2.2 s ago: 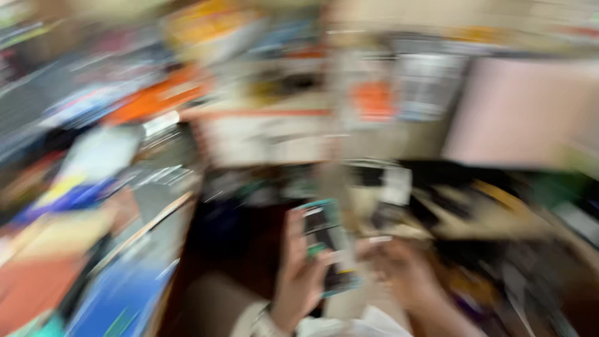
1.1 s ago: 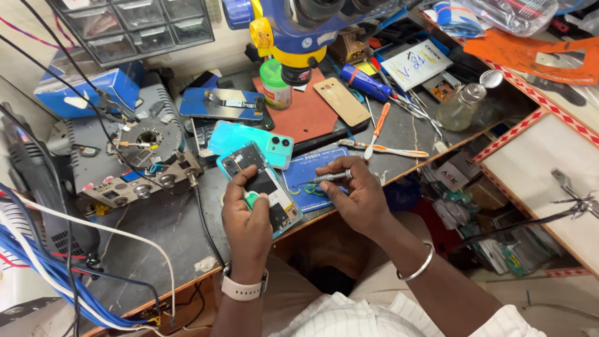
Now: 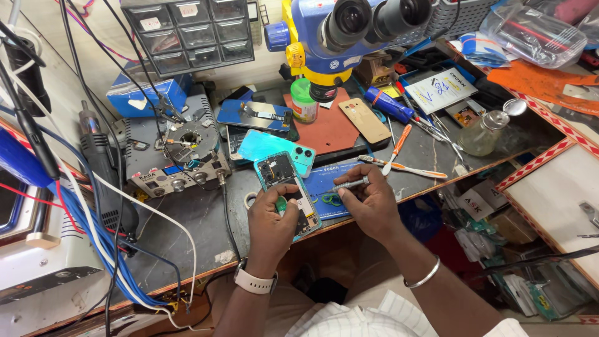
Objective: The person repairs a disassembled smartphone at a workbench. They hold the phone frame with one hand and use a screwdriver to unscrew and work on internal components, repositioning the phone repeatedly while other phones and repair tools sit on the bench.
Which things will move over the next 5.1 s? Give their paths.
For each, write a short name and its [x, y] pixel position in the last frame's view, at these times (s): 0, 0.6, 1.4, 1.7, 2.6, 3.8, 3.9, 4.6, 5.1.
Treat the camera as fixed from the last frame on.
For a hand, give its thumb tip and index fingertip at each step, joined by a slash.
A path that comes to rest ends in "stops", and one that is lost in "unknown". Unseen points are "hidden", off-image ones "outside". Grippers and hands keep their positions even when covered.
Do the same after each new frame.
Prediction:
silver precision screwdriver: [346, 185] [345, 181] [345, 182] [344, 181] [344, 182] [341, 184] [341, 185] [332, 173] [329, 173]
left hand: [292, 201]/[294, 189] [297, 200]/[296, 189] [297, 200]/[296, 190] [297, 200]/[295, 189] [297, 200]/[296, 189] [306, 200]/[305, 196] [305, 201]/[304, 197] stops
right hand: [341, 192]/[349, 175] [340, 188]/[347, 174] [340, 188]/[347, 172] [340, 188]/[346, 172] [339, 189]/[346, 172] [337, 191]/[344, 174] [336, 192]/[344, 176] [329, 179]/[338, 164] [324, 177]/[335, 162]

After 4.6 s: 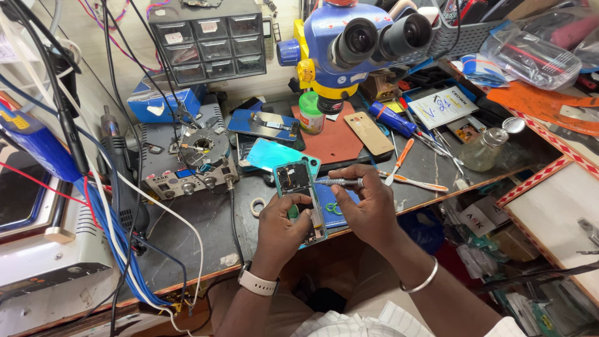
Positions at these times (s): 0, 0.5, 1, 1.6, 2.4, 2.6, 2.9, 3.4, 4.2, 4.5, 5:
opened teal smartphone frame: [299, 203] [300, 203] [301, 203] [302, 204] [286, 201] [287, 201] [287, 201] [303, 207] stops
silver precision screwdriver: [337, 183] [334, 182] [322, 180] [324, 178] [348, 184] [346, 190] [346, 190] [350, 179] [323, 177] stops
left hand: [308, 212]/[309, 199] [308, 212]/[309, 200] [307, 215]/[293, 179] [307, 213]/[290, 173] [293, 209]/[276, 177] [293, 208]/[275, 176] [293, 208]/[275, 176] [303, 212]/[275, 163] stops
right hand: [334, 188]/[342, 174] [329, 186]/[340, 172] [317, 188]/[322, 164] [318, 185]/[322, 161] [338, 189]/[347, 169] [338, 196]/[345, 176] [338, 196]/[345, 177] [345, 184]/[354, 164] [317, 185]/[326, 162] stops

